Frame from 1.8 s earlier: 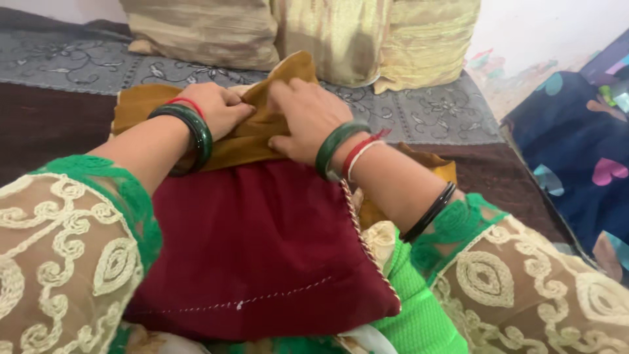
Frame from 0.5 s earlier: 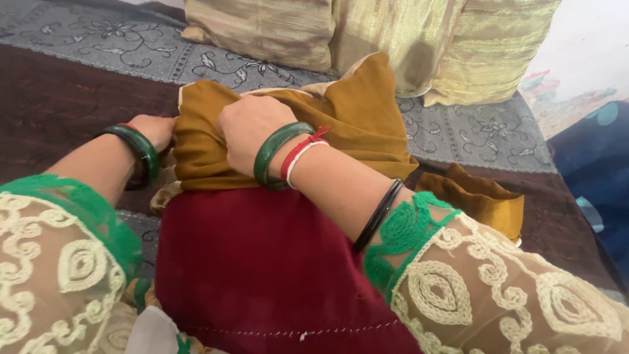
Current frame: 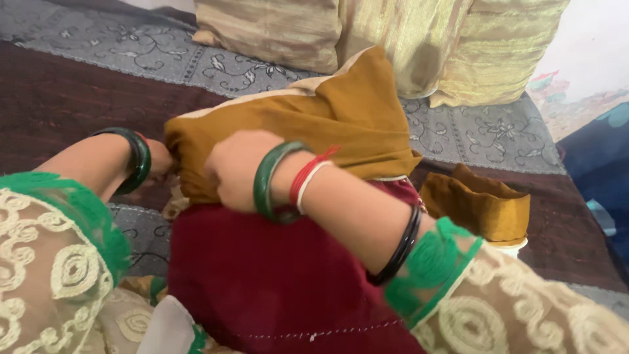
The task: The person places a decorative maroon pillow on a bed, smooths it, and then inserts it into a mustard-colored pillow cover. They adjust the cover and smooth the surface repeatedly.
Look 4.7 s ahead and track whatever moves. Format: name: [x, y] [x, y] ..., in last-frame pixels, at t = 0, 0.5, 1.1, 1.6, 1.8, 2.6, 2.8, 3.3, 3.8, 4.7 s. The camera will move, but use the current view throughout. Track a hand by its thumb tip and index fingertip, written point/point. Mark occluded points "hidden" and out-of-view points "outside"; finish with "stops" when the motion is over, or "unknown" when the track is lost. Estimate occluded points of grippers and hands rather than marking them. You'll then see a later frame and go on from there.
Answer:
maroon embroidered pillow: [285, 246] [290, 239] [279, 246] [285, 248] [282, 245] [307, 227] [304, 229] [324, 157] [416, 120] [343, 196]
mustard and gold pillow cover: [300, 128] [298, 136] [301, 138] [304, 132] [293, 127] [309, 131] [304, 133] outside [315, 25] [335, 74]
left hand: [176, 167]/[173, 177] [177, 124]/[180, 147] [181, 149]/[181, 160] [167, 159]/[163, 156] [148, 115]/[144, 105] [299, 106]/[283, 88] [295, 108]/[279, 86] outside outside [299, 95]/[300, 66]
right hand: [229, 178]/[218, 179] [209, 143]/[215, 130] [217, 160]/[209, 147] [220, 192]/[219, 182] [226, 201]/[225, 184] [370, 135]/[387, 121] [370, 172]/[378, 175] [354, 51]/[361, 51] [325, 105]/[334, 90] [337, 144]/[356, 132]

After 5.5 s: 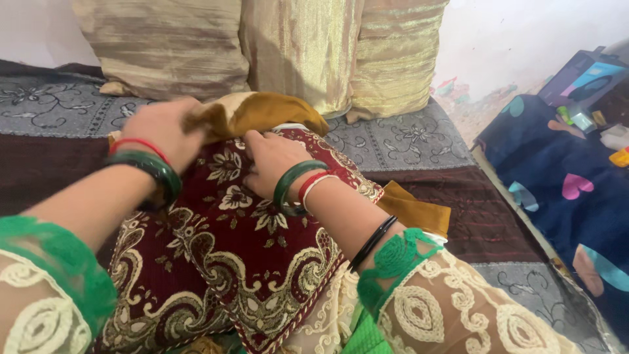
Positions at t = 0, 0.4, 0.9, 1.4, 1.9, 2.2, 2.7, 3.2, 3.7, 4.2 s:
maroon embroidered pillow: [260, 221] [260, 229] [267, 232] [265, 241] [272, 242] [271, 247] [265, 236] [262, 252] [269, 243] [255, 255]
mustard and gold pillow cover: [236, 115] [218, 118] [224, 118] [231, 130] [220, 138] [217, 142] [213, 156] [239, 141] [244, 159] [261, 170]
left hand: [206, 126]/[196, 102] [174, 132]/[176, 116] [200, 150]/[189, 139] [234, 159]/[216, 170] [204, 197]/[164, 176] [198, 207]/[192, 199] [218, 238]/[194, 233] [284, 148]/[244, 129] [270, 173]/[233, 143] [231, 144]/[185, 125]
right hand: [249, 178]/[254, 149] [238, 178]/[217, 150] [201, 240]/[213, 161] [208, 224]/[213, 180] [207, 239]/[216, 169] [221, 248]/[226, 174] [270, 176]/[271, 133] [261, 239]/[274, 230] [324, 182]/[315, 171] [325, 247]/[330, 235]

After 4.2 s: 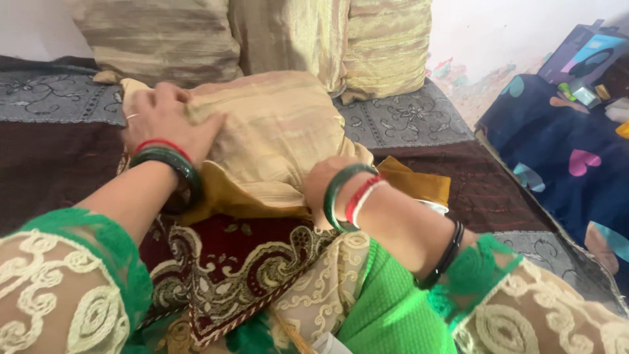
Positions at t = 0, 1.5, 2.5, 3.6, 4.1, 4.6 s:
maroon embroidered pillow: [251, 224] [262, 237] [260, 248] [189, 209] [156, 229] [198, 253]
mustard and gold pillow cover: [255, 143] [260, 154] [233, 157] [157, 134] [154, 141] [159, 186]
left hand: [226, 118]/[180, 99] [158, 169]/[166, 175] [189, 130]/[156, 104] [181, 62]/[170, 48] [193, 81]/[182, 72] [225, 144]/[216, 144]
right hand: [317, 216]/[323, 206] [153, 169]/[151, 164] [252, 178]/[252, 176] [191, 116]/[211, 91] [165, 178]/[205, 106] [239, 150]/[240, 135]

